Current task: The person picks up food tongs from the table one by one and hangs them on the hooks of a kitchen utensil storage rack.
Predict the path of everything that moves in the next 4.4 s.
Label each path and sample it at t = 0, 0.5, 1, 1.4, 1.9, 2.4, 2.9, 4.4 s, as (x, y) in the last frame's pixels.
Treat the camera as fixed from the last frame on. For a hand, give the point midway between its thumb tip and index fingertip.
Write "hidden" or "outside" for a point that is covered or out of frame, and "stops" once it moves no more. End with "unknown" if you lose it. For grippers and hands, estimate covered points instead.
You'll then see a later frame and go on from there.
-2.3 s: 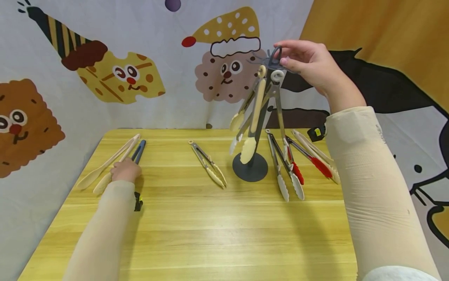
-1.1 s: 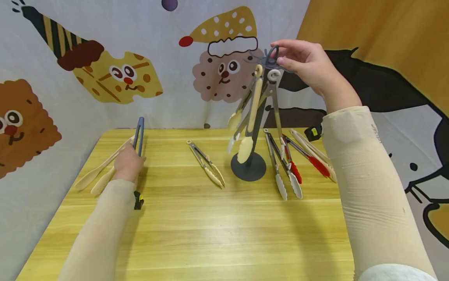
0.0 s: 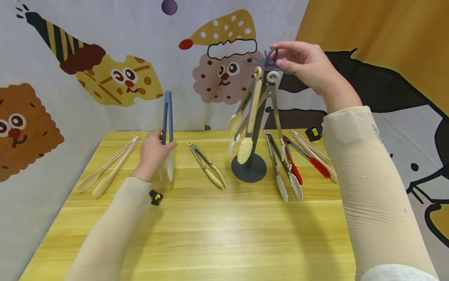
blue tongs with white tips: (168, 133) (181, 128) (187, 124) (190, 124) (196, 121) (204, 119) (206, 119) (210, 118)
left hand: (168, 134) (182, 131) (191, 132) (194, 130) (201, 127) (208, 127) (210, 128) (214, 128)
right hand: (276, 54) (277, 60) (280, 60) (280, 61) (278, 62) (280, 63) (277, 58) (279, 61)

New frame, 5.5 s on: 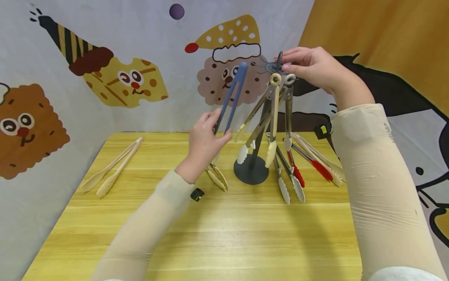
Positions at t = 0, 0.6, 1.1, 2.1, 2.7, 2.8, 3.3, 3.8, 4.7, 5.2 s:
blue tongs with white tips: (224, 112) (232, 110) (231, 109) (231, 108) (229, 109) (229, 108) (229, 108) (235, 107) (239, 106) (241, 109)
left hand: (228, 119) (233, 119) (230, 116) (229, 116) (225, 112) (225, 112) (224, 111) (232, 111) (238, 111) (238, 112)

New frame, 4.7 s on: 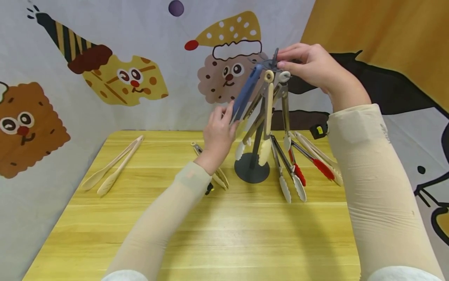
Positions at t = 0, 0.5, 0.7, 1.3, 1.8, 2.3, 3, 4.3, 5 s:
blue tongs with white tips: (239, 105) (242, 108) (241, 108) (248, 110) stops
beige plastic tongs: (115, 164) (115, 164) (115, 164) (115, 164) (115, 164) (115, 164) (115, 164) (115, 164) (123, 158)
left hand: (238, 110) (239, 111) (240, 112) (231, 113) (214, 118) (205, 120) (188, 126) (143, 150) (127, 162)

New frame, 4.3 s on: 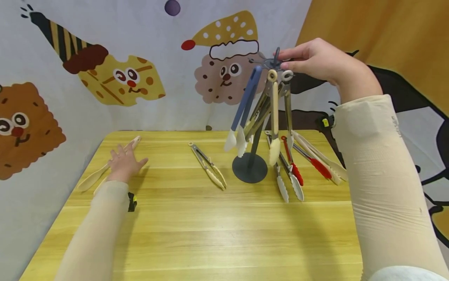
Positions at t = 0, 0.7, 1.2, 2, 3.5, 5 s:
beige plastic tongs: (107, 166) (118, 159) (118, 159) (117, 160) (129, 149) (144, 135)
left hand: (139, 150) (124, 162) (116, 166) (112, 171) (123, 160) (142, 145)
right hand: (281, 60) (278, 52) (274, 52) (273, 49) (274, 54) (273, 55)

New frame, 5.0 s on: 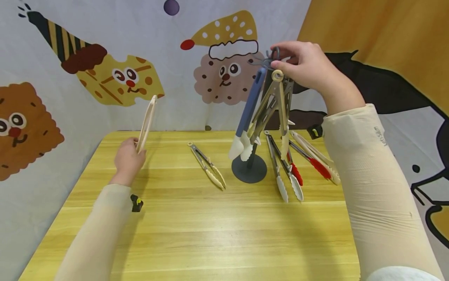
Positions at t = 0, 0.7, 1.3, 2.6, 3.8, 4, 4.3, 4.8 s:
beige plastic tongs: (143, 135) (163, 129) (169, 125) (186, 115) (193, 113) (193, 113) (195, 112) (197, 111)
left hand: (141, 145) (161, 139) (168, 136) (186, 129) (192, 129) (193, 129) stops

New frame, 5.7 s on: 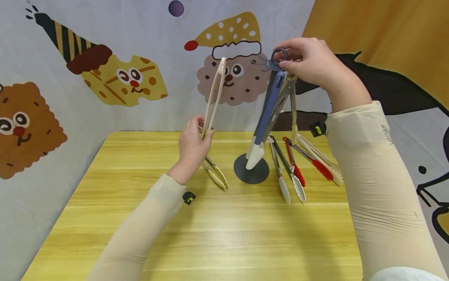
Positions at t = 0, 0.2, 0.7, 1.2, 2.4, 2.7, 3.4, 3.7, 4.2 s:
beige plastic tongs: (212, 107) (215, 107) (224, 105) (229, 105) (239, 104) (238, 104) (238, 104) (240, 104) (245, 103)
left hand: (211, 125) (214, 126) (221, 124) (225, 125) (232, 124) (228, 123) (227, 123) (229, 125) (233, 125)

